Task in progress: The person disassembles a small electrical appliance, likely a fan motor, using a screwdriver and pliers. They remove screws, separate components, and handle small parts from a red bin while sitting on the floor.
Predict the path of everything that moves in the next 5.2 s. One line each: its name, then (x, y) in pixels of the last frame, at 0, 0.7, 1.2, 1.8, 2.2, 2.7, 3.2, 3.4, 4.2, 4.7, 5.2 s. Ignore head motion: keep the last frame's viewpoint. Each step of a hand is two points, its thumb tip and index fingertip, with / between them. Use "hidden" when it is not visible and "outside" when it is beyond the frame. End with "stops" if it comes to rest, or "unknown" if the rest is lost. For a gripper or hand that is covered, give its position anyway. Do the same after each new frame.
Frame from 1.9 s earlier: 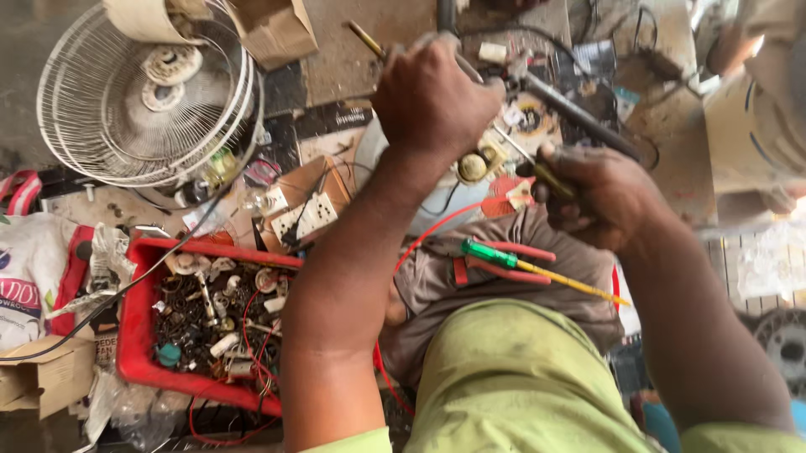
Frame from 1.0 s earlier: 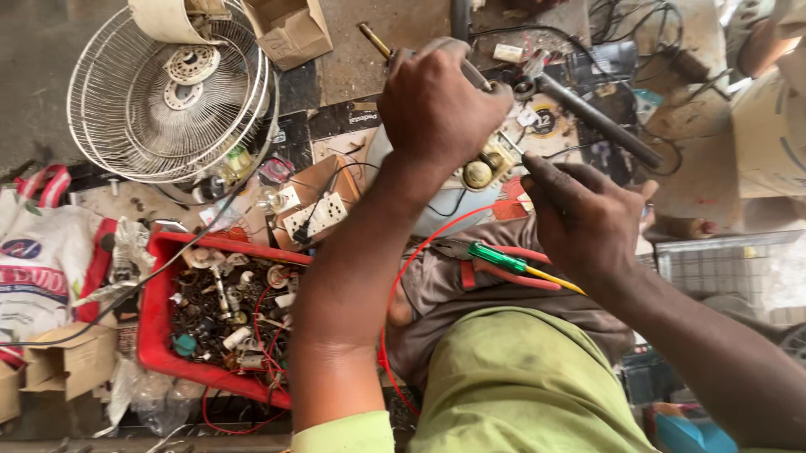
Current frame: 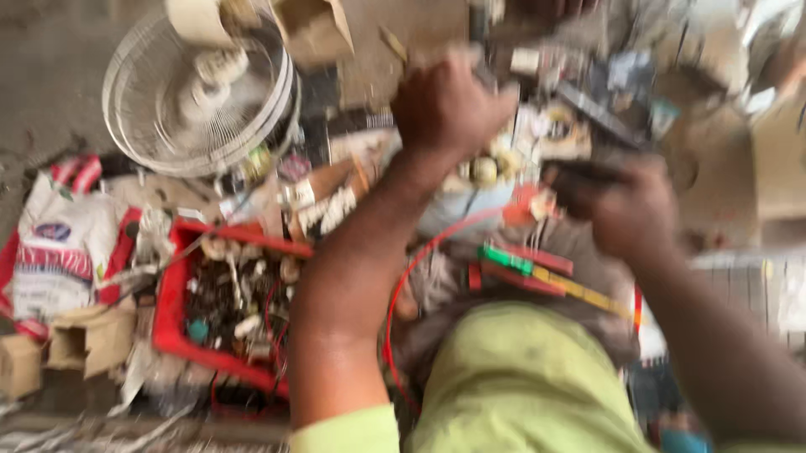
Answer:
fan motor on cream stand with grey base: (476, 132) (491, 107) (489, 98) (346, 53) (362, 37) (482, 68) (485, 72) (484, 72) (479, 79) stops
short yellow-handled screwdriver: (554, 174) (658, 205) (587, 184) (436, 125) (527, 116) (545, 142) (518, 159) (522, 154) (530, 148) (520, 160) (517, 161)
left hand: (511, 94)/(479, 75) (520, 103)/(448, 50) (533, 108)/(453, 43) (316, 20)/(314, 19) (347, 9)/(331, 18) (546, 70)/(462, 20) (539, 77)/(457, 21) (540, 81)/(459, 26) stops
right hand: (553, 186)/(557, 167) (642, 200)/(651, 190) (561, 164)/(564, 165) (432, 137)/(423, 120) (526, 132)/(513, 106) (544, 150)/(541, 131) (520, 161)/(517, 149) (519, 158)/(517, 149) (530, 154)/(526, 140) (514, 164)/(514, 155) (510, 167)/(507, 153)

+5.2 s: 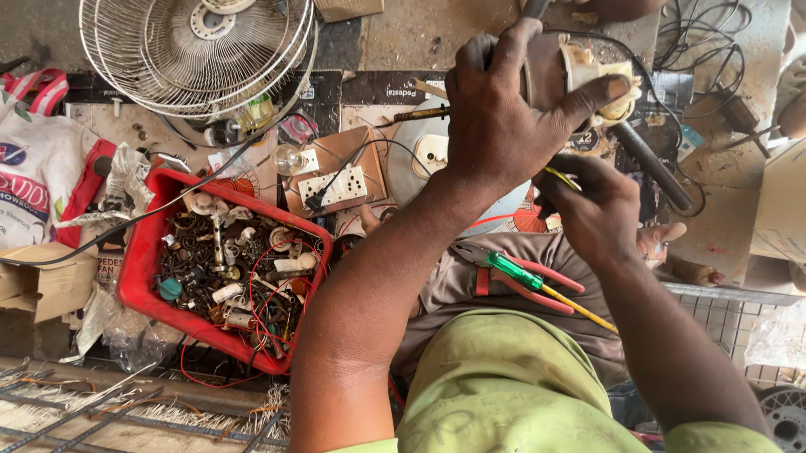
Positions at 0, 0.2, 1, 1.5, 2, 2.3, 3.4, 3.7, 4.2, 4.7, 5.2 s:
fan motor on cream stand with grey base: (549, 83) (549, 85) (539, 102) (539, 102) (539, 102) (543, 105) outside outside outside outside outside
short yellow-handled screwdriver: (554, 174) (565, 175) (553, 177) (587, 189) (589, 218) (568, 197) (480, 107) (466, 111) (449, 46) (492, 62) (489, 64)
left hand: (614, 101)/(534, 16) (605, 101)/(525, 4) (473, 163)/(486, 150) (413, 146)/(417, 167) (334, 164)/(322, 157) (598, 163)/(598, 70) outside outside (427, 9)/outside outside outside
right hand: (546, 179)/(544, 163) (561, 185)/(562, 170) (559, 189)/(559, 173) (599, 195)/(598, 182) (596, 214)/(610, 191) (507, 170)/(509, 150) (470, 110)/(470, 86) (453, 100)/(463, 92) outside/(420, 2) (460, 55)/(464, 43) (456, 54)/(461, 44)

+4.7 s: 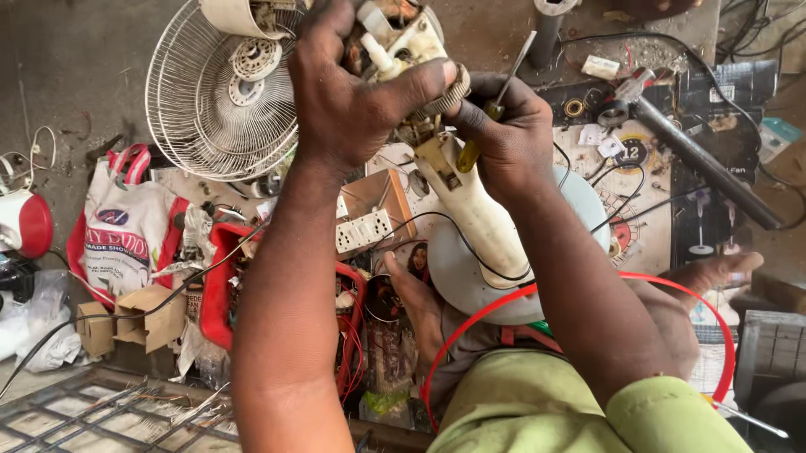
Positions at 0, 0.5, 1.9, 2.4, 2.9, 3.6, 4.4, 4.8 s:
fan motor on cream stand with grey base: (405, 63) (396, 65) (363, 78) (359, 79) (405, 82) (410, 82) (405, 74) (407, 72)
short yellow-handled screwdriver: (492, 109) (490, 111) (710, 181) (719, 171) (602, 153) (509, 127) (496, 135) (498, 139)
left hand: (438, 67)/(405, 27) (421, 83)/outside (418, 125)/(311, 38) (417, 122)/(316, 40) (444, 103)/(362, 39) (456, 91)/(366, 37) (457, 89)/(342, 22) (452, 91)/(343, 19)
right hand: (456, 108)/(460, 93) (452, 108)/(458, 95) (670, 174)/(683, 166) (671, 164)/(675, 159) (605, 106)/(600, 89) (477, 104)/(502, 84) (470, 99)/(481, 87) (476, 95)/(470, 92)

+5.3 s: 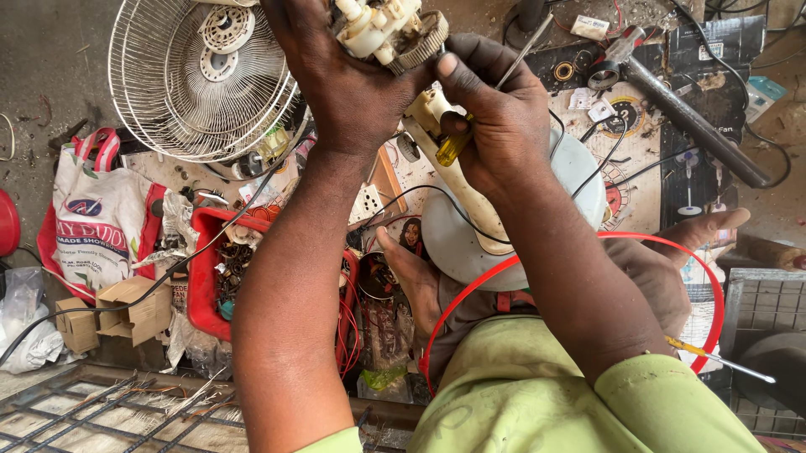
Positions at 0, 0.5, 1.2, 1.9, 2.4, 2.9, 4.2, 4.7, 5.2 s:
left hand: (444, 50)/outside (441, 51)/outside (449, 49)/outside (442, 54)/outside (452, 47)/outside (451, 50)/outside (447, 50)/outside (442, 50)/outside (427, 56)/outside
right hand: (450, 65)/(459, 49) (464, 47)/(451, 60) (468, 30)/(455, 63) (486, 31)/(465, 55) (460, 59)/(453, 45) (469, 49)/(463, 57) (475, 38)/(457, 67) (504, 90)/(501, 75) (493, 126)/(495, 99)

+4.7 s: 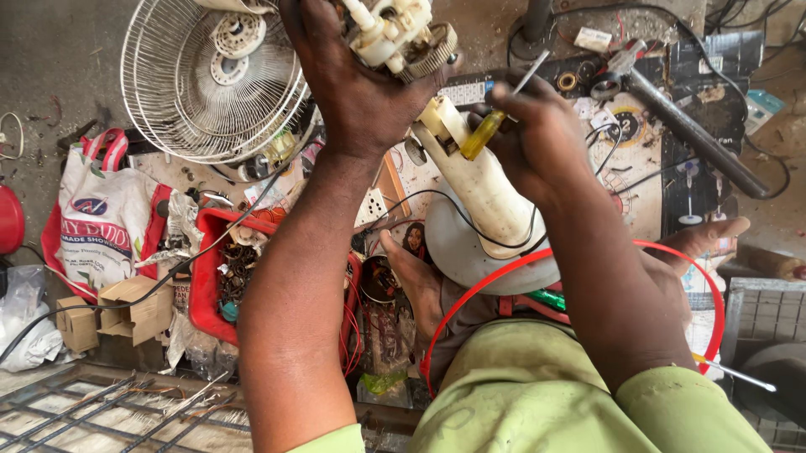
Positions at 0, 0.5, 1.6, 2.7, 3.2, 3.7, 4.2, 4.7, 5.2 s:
short yellow-handled screwdriver: (499, 111) (486, 117) (479, 116) (481, 115) (482, 109) (483, 110) (490, 108) (486, 117) (479, 115)
left hand: (447, 56)/outside (433, 61)/outside stops
right hand: (507, 96)/(505, 81) (496, 130)/(498, 104) (477, 133)/(488, 104) (481, 123)/(485, 102) (490, 113)/(497, 96) (494, 113)/(493, 100) (505, 106)/(501, 93) (500, 116)/(495, 104) (495, 113)/(487, 102)

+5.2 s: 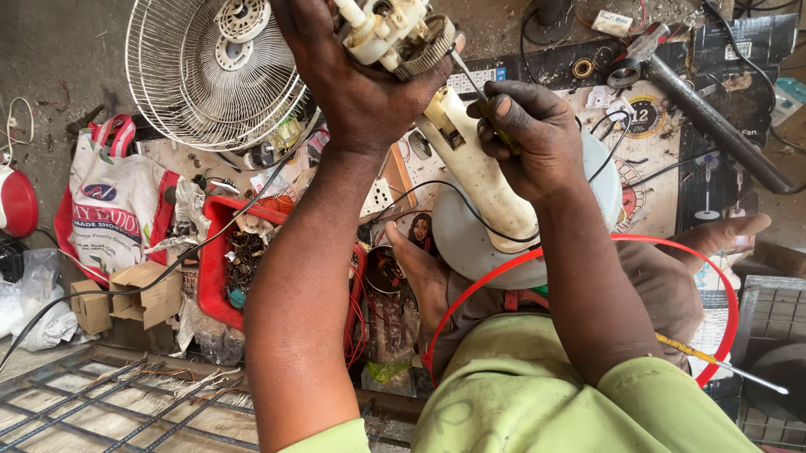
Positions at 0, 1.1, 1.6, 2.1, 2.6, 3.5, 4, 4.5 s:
fan motor on cream stand with grey base: (394, 33) (379, 37) (374, 46) (369, 54) (381, 50) (384, 34) (386, 31) (392, 36)
short yellow-handled screwdriver: (487, 104) (476, 101) (459, 92) (465, 96) (475, 102) (480, 88) (484, 85) (484, 100)
small dark screw: (451, 52) (435, 49) (434, 48) (434, 48) (433, 47) (442, 48) (442, 43) (446, 48)
right hand: (504, 103)/(497, 90) (486, 110)/(487, 90) (472, 98)/(466, 80) (472, 104)/(474, 82) (494, 87)/(474, 100) (492, 90)/(491, 77) (496, 90)/(497, 72) (496, 103)/(493, 81)

